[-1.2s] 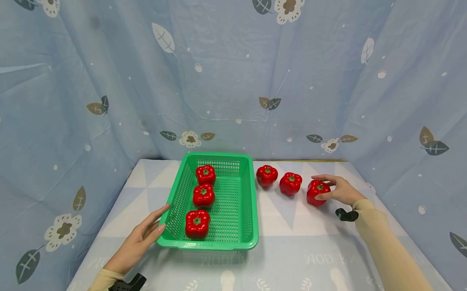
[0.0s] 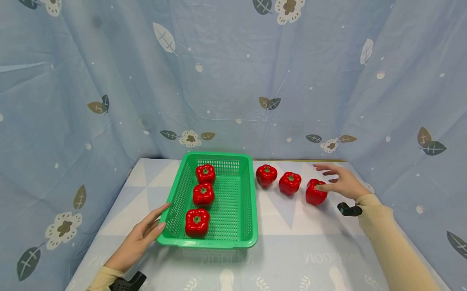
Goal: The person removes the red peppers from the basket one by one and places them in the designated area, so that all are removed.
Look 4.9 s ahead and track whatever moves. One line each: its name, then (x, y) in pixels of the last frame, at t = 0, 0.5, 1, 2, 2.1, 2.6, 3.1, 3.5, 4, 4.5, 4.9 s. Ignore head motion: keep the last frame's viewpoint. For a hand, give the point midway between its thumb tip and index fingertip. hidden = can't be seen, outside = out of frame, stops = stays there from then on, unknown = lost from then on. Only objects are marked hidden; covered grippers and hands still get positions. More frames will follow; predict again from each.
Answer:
right hand: (313, 176) (300, 169) (278, 166) (237, 173) (234, 175) (218, 185) (204, 197) (199, 203) (194, 210) (191, 219) (190, 221)

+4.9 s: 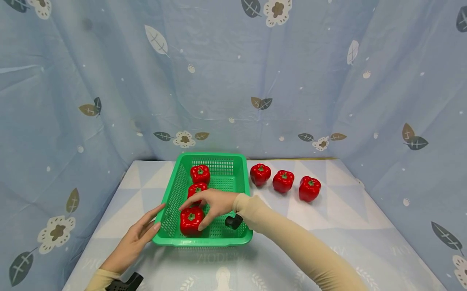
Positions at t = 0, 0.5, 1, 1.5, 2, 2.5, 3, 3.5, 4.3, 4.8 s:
red bell pepper: (192, 221) (192, 223) (192, 222) (194, 219) (199, 206) (211, 195) (226, 180) (243, 171) (265, 174) (264, 183)
right hand: (186, 220) (186, 222) (186, 223) (188, 219) (194, 206) (207, 194) (221, 178) (240, 168) (263, 171) (262, 181)

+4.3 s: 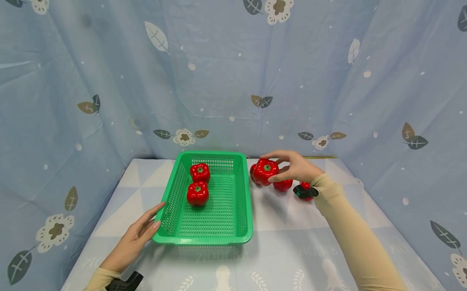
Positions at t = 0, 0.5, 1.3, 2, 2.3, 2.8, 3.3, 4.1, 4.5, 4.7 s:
red bell pepper: (266, 172) (265, 182) (260, 191) stops
right hand: (263, 169) (262, 180) (255, 189) (254, 188) (254, 188) (254, 188) (254, 188) (257, 186) (261, 181) (261, 175)

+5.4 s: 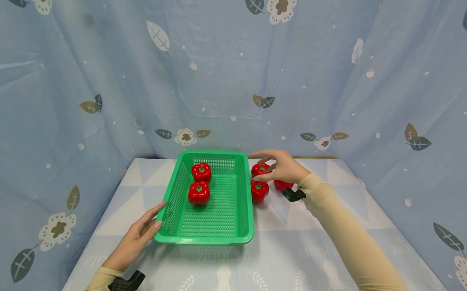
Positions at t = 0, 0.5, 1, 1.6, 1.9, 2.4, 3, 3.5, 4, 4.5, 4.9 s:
right hand: (249, 168) (238, 167) (224, 172) (210, 178) (207, 180) (201, 182) (198, 186) (196, 190) (194, 194) stops

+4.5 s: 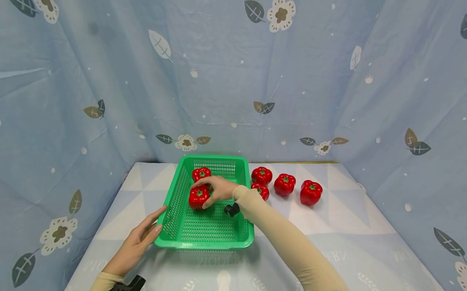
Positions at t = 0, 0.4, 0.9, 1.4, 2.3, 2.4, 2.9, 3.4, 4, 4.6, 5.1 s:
red bell pepper: (199, 197) (200, 198) (200, 198) (201, 194) (222, 181) (224, 179) (237, 173) (253, 173) (273, 177) (283, 186) (284, 197)
right hand: (194, 198) (194, 198) (194, 199) (196, 195) (217, 181) (219, 180) (233, 174) (250, 173) (271, 177) (281, 186) (282, 196)

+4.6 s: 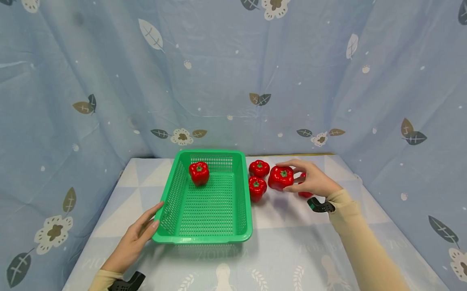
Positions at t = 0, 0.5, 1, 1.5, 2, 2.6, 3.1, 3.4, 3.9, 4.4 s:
red bell pepper: (281, 178) (281, 189) (280, 194) stops
right hand: (279, 178) (279, 188) (276, 194) (276, 194) (276, 194) (277, 195) (278, 195) (281, 195) (284, 183) (274, 170)

